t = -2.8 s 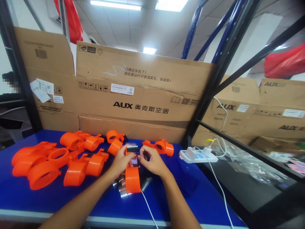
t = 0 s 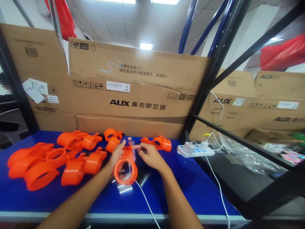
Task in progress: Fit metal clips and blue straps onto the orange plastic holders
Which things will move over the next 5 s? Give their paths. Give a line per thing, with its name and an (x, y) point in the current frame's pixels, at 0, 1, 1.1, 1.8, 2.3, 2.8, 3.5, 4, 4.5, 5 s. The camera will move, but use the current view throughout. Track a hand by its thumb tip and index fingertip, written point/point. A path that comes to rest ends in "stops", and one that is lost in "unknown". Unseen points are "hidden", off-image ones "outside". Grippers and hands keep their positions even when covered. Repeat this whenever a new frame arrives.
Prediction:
orange plastic holder: (126, 167) (121, 163) (120, 163) (122, 165) (123, 167) (123, 167) (126, 168) (126, 166) (123, 165) (137, 163)
blue plastic strap: hidden hidden hidden hidden hidden (157, 145) (152, 145) (137, 142) (135, 147) (141, 144)
left hand: (127, 139)/(131, 137) (117, 136)/(129, 134) (117, 136)/(128, 133) (118, 138)/(129, 136) (121, 138)/(131, 138) (121, 139)/(132, 138) (124, 139)/(133, 138) (124, 139)/(131, 136) (117, 138)/(127, 133) (128, 141)/(130, 139)

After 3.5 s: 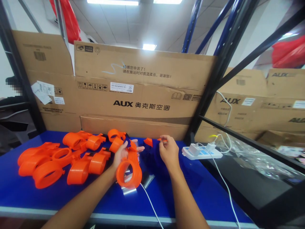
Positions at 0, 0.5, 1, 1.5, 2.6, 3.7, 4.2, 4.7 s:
orange plastic holder: (130, 169) (131, 168) (126, 167) (141, 165) (142, 157) (130, 146) (128, 144) (142, 147)
blue plastic strap: (156, 147) (141, 144) (138, 148) (145, 145) (139, 145) (140, 149) (139, 147) (151, 133)
left hand: (128, 140)/(136, 139) (128, 140)/(135, 137) (121, 139)/(130, 134) (132, 142)/(133, 140) (133, 145)/(129, 136) (133, 144)/(127, 137) (130, 143)/(127, 135) (143, 155)/(139, 137)
right hand: (162, 141)/(159, 137) (141, 143)/(142, 139) (138, 148)/(134, 140) (147, 140)/(144, 140) (140, 147)/(139, 141) (134, 154)/(138, 139) (135, 153)/(139, 138) (156, 136)/(150, 145)

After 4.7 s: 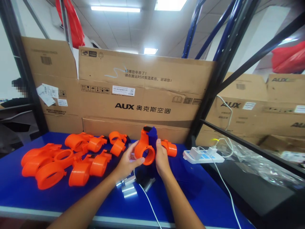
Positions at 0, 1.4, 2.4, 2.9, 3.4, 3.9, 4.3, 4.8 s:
orange plastic holder: (144, 149) (145, 144) (121, 148) (118, 151) stops
orange plastic holder: (118, 148) hidden (112, 133) (115, 134) (116, 134) (137, 145) (143, 159) (130, 158)
blue plastic strap: (152, 136) (147, 132) hidden hidden hidden hidden hidden hidden
left hand: (145, 158)/(140, 140) (124, 145)/(125, 133) (110, 135)/(102, 129) (113, 135)/(105, 129) (114, 136)/(107, 130) (135, 156)/(131, 142) (140, 158)/(141, 146) (130, 142)/(131, 143)
right hand: (157, 139)/(151, 148) (151, 141)/(149, 136) (129, 144)/(124, 145) (127, 151)/(123, 150) (133, 148)/(131, 147) (151, 138)/(148, 137) (149, 140)/(147, 143) (141, 145)/(139, 150)

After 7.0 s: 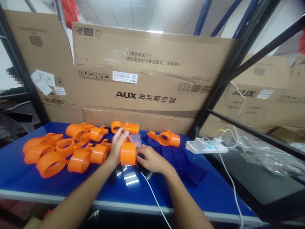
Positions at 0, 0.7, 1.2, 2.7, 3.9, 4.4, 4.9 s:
orange plastic holder: (129, 148) (130, 149) (133, 152) (135, 153) (138, 153) (138, 156) (129, 150)
silver metal clip: hidden (148, 138) (153, 136) (149, 131) (145, 130) (141, 132) (133, 126)
left hand: (128, 130)/(127, 132) (131, 132)/(131, 132) (134, 135)/(134, 135) (135, 134)/(135, 132) (137, 135)/(140, 138) (140, 138)/(141, 138) (128, 131)/(129, 140)
right hand: (136, 153)/(134, 156) (152, 137)/(147, 133) (155, 131)/(156, 134) (152, 133)/(149, 136) (155, 133)/(151, 134) (149, 135)/(146, 135) (141, 150)/(141, 145)

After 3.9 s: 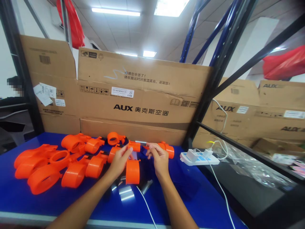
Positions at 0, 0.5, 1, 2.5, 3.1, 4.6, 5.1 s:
orange plastic holder: (133, 165) (134, 168) (124, 161) (132, 171) (134, 171) hidden (126, 166)
silver metal clip: (141, 142) (137, 143) (129, 138) (137, 146) (137, 146) hidden hidden
black clip: hidden hidden hidden (144, 150) (138, 149) hidden (132, 144)
left hand: (132, 147)/(135, 149) (135, 150)/(137, 149) (124, 143)/(124, 152) (136, 151)/(137, 148) (136, 151)/(136, 148) unknown
right hand: (150, 145)/(146, 146) (144, 147)/(141, 147) (136, 162)/(136, 157) (139, 152)/(147, 148) (141, 149)/(144, 150) (140, 161)/(139, 160) (142, 162)/(144, 158)

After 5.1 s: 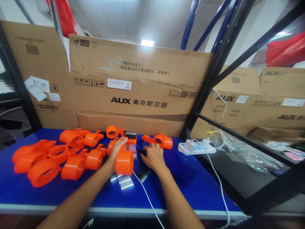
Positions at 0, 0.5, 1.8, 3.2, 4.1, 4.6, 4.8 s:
orange plastic holder: (125, 158) (128, 163) (130, 164) stops
black clip: (131, 137) (125, 139) (127, 142) stops
blue plastic strap: hidden (145, 148) (138, 139) (136, 142) stops
left hand: (127, 137)/(127, 142) (129, 138)/(129, 142) (133, 145)/(131, 144) stops
right hand: (141, 153)/(143, 150) (143, 149)/(143, 147) (139, 143)/(140, 139) (137, 147)/(134, 136) stops

